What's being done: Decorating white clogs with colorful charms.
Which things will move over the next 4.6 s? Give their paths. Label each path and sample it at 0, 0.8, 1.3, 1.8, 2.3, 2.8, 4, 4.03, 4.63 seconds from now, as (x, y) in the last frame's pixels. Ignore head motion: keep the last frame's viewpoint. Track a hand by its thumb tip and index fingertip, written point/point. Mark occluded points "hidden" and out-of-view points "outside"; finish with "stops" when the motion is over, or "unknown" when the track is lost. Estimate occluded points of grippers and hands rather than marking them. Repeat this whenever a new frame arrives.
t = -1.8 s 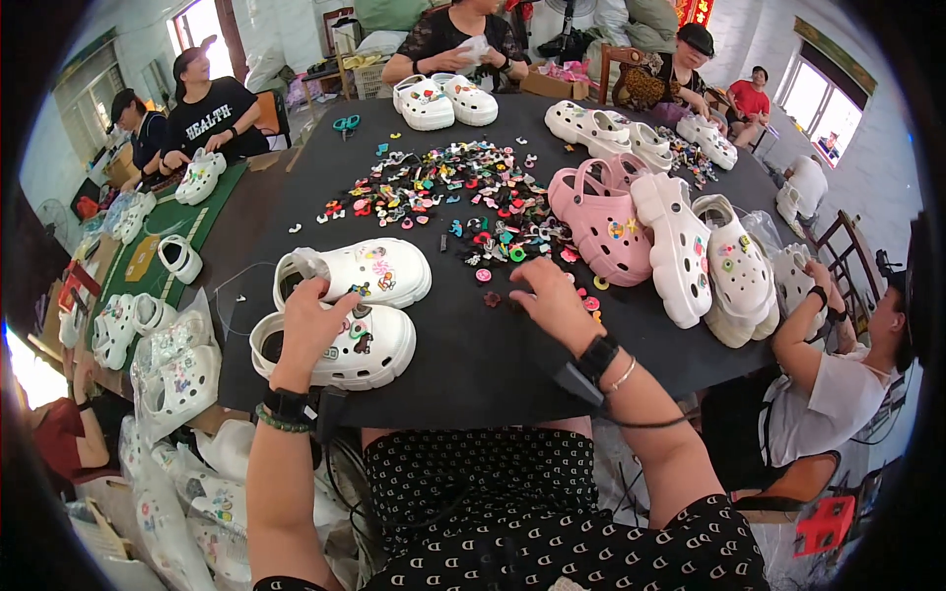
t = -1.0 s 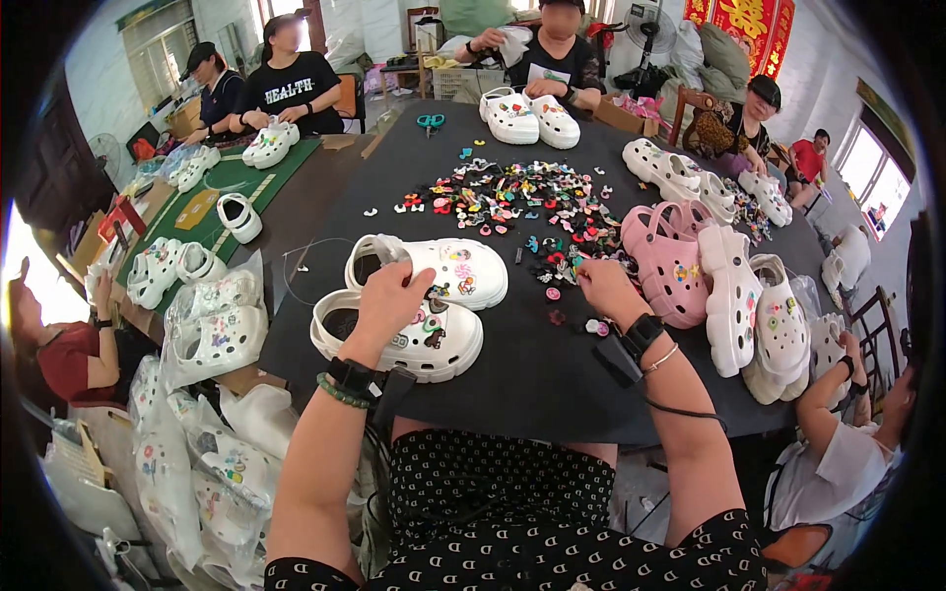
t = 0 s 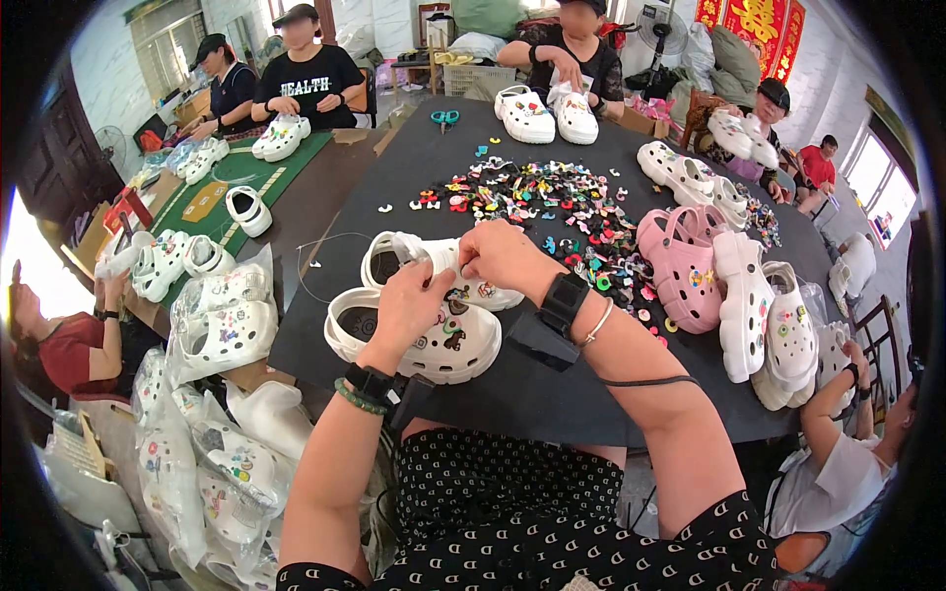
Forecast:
white clog with dark charms: (420, 338) (420, 338) (420, 338) (420, 338) (426, 338) (446, 333) hidden hidden hidden
white clog with pastel charms: (443, 270) (440, 270) (452, 269) (454, 264) (461, 262) (455, 255) hidden hidden hidden
left hand: (450, 273)/(427, 288) (451, 278)/(427, 295) (448, 269)/(425, 287) (430, 262)/(426, 260) (390, 299)/(417, 267) (418, 286)/(420, 278) (371, 305)/(365, 281) (377, 306)/(370, 280) (400, 311)/(386, 293)
right hand: (469, 274)/(470, 267) (465, 281)/(448, 233) (495, 272)/(501, 242) (575, 370)/(577, 356) (579, 369)/(580, 357) (584, 366)/(585, 354) (561, 372)/(567, 358) (559, 372)/(564, 358) (609, 379)/(611, 370)

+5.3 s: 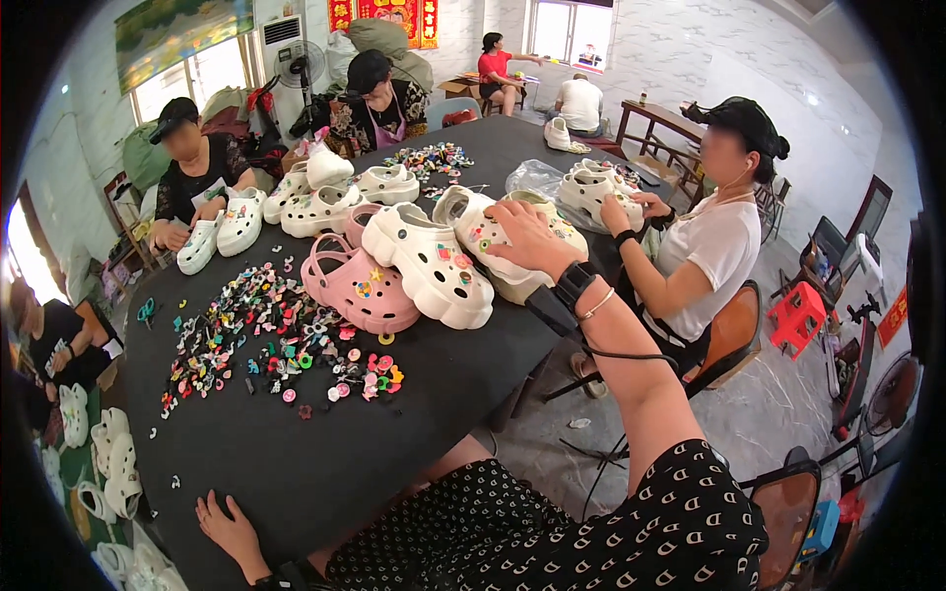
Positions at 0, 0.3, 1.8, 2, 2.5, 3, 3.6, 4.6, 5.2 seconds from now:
white clog with pink and orange charms: (429, 266) (425, 267) (442, 366) (465, 356) (461, 352) (298, 440) (238, 492) (248, 501) (250, 499)
white clog with green charm: (491, 236) (497, 232) (473, 310) (465, 286) (456, 285) (325, 334) (268, 421) (279, 430) (259, 429)
left hand: (224, 500)/(207, 497) (225, 504)/(208, 498) (226, 500)/(208, 494) (225, 500)/(208, 494) (228, 499)/(210, 492) (230, 508)/(210, 499) (203, 519)/(177, 504) (266, 529)/(228, 522) (275, 537)/(231, 521)
right hand: (490, 252)/(487, 215) (450, 271)/(440, 224) (465, 334)/(442, 319) (487, 340)/(468, 326) (486, 328)/(474, 317) (317, 404)/(299, 390) (244, 459)/(227, 452) (366, 478)/(313, 399) (330, 483)/(285, 407)

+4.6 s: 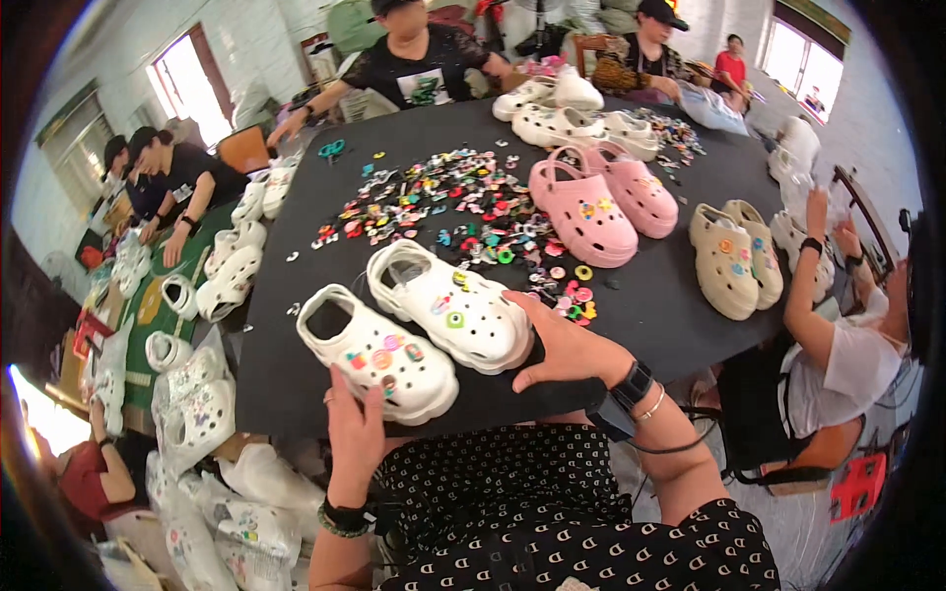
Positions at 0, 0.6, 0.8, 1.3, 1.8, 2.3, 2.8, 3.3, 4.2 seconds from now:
white clog with pink and orange charms: (378, 356) (382, 356) (383, 356) (390, 359) (377, 357) (379, 357) (377, 358) (383, 360) (383, 375)
white clog with green charm: (451, 304) (424, 295) (427, 295) (433, 290) (379, 281) (369, 290) stops
left hand: (377, 390)/(337, 366) (381, 401)/(342, 367) (336, 369)/(315, 345) (401, 297)/(381, 276) (355, 323)/(335, 300) (315, 340)/(290, 346) (352, 343)/(342, 364) (379, 353)/(384, 344) (405, 392)/(408, 356)
right hand: (516, 390)/(508, 292) (471, 377)/(471, 286) (471, 388)/(485, 286) (446, 415)/(459, 321) (469, 335)/(461, 310) (577, 273)/(576, 269) (535, 284)/(544, 275) (539, 286)/(543, 276) (435, 347)/(428, 338)

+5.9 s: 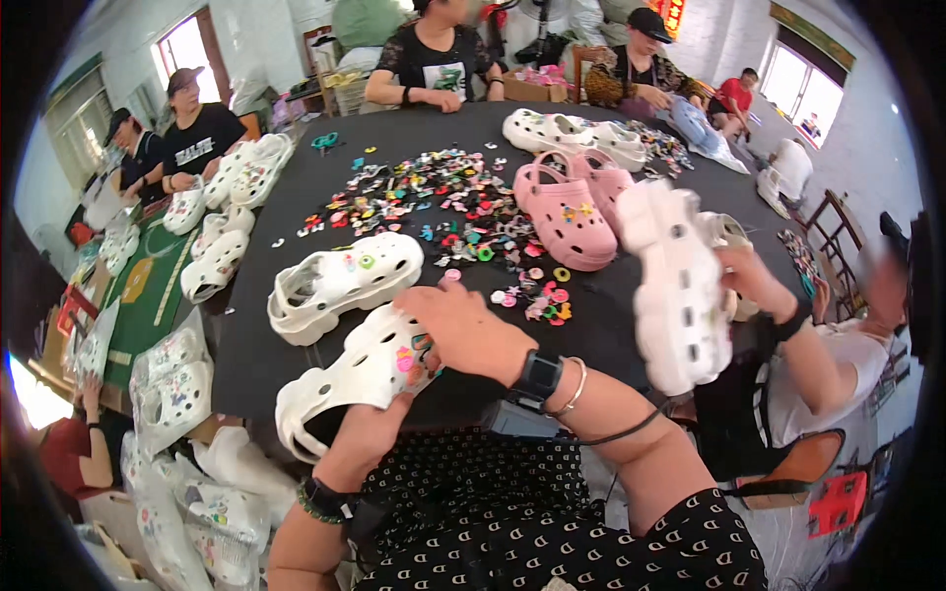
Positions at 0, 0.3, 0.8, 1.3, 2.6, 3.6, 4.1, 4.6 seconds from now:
white clog with pink and orange charms: (362, 377) (357, 376) (352, 371) (350, 370) (358, 370) (355, 369) (355, 363) (367, 354)
left hand: (411, 397)/(412, 357) (400, 400)/(395, 362) (375, 391)/(367, 350) (386, 389)/(376, 342) (394, 388)/(383, 338) (369, 383)/(362, 345) (349, 368)/(349, 347) (352, 325)/(325, 346)
right hand: (440, 357)/(403, 299) (424, 355)/(395, 305) (401, 359)/(392, 346) (411, 349)/(397, 343) (416, 338)/(393, 317) (400, 347)/(375, 309) (393, 334)/(396, 321) (511, 302)/(503, 279)

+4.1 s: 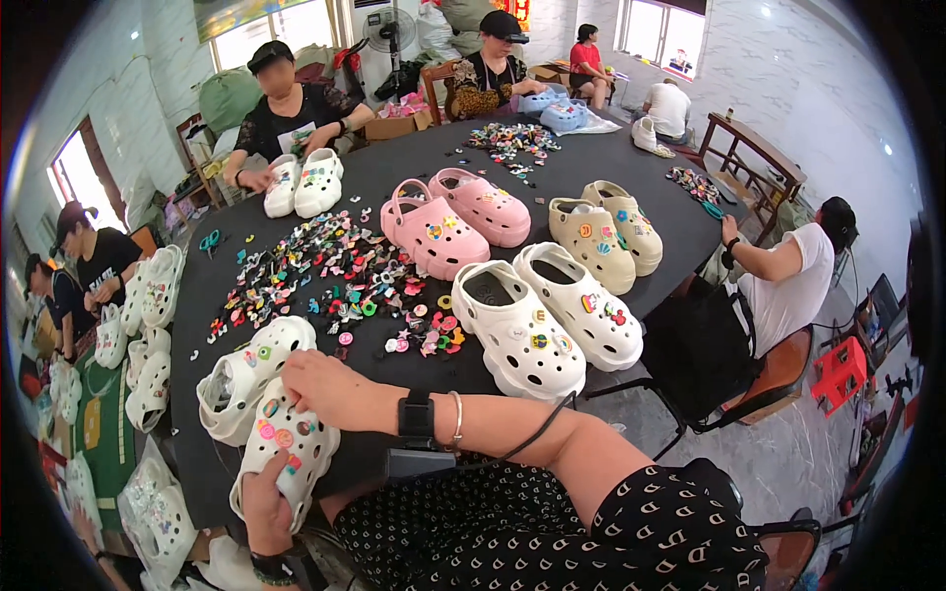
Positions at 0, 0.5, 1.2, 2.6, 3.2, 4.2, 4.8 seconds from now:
left hand: (283, 454)/(279, 434) (272, 414)/(260, 440) (247, 440)/(231, 399) (151, 414)/(149, 413) (233, 446)/(220, 433) (260, 439)/(245, 429) (260, 439)/(246, 428)
right hand: (307, 411)/(303, 400) (408, 345)/(392, 327) (401, 401)/(392, 394) (398, 416)/(389, 402) (393, 414)/(381, 401) (573, 307)/(558, 277) (554, 322)/(521, 296)

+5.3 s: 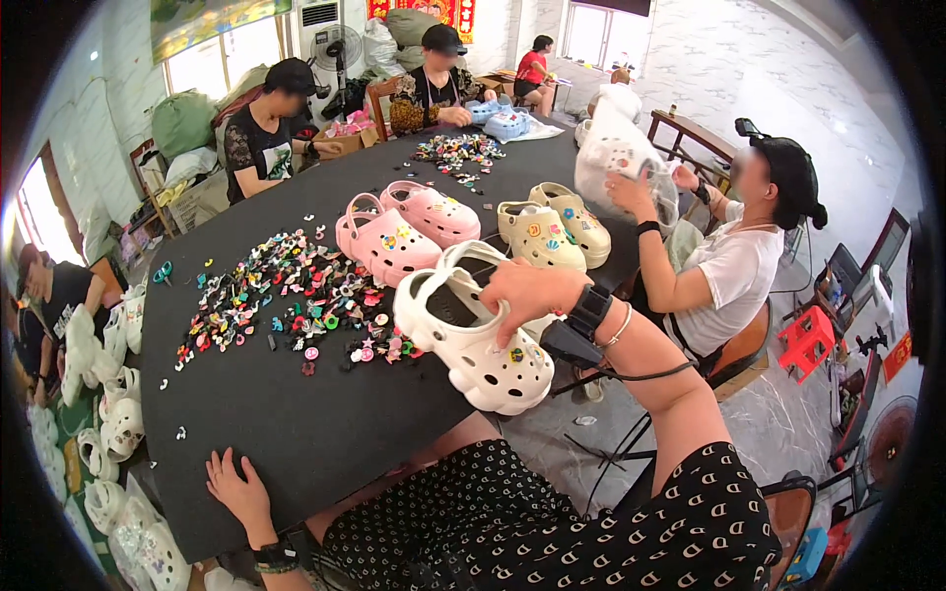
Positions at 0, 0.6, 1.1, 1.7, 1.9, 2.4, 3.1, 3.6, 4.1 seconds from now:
white clog with letter and peace charms: (476, 341) (270, 447) (287, 473) (290, 470) (277, 445) (277, 441) (271, 438) (265, 434) (269, 429)
white clog with cherry charm: (498, 288) (277, 348) (250, 401) (245, 386) stops
left hand: (240, 462)/(225, 452) (195, 480)/(177, 467) (253, 471)/(247, 469) (277, 459)/(271, 476) (263, 443)/(261, 455) (255, 431)/(248, 449) (239, 424)/(232, 448) (232, 418)/(225, 441) (234, 414)/(230, 435)
right hand: (502, 348)/(503, 314) (261, 422)/(260, 411) (309, 448)/(274, 433) (391, 459)/(381, 440) (362, 453)/(353, 428) (389, 424)/(383, 411) (383, 415)/(380, 407) stops

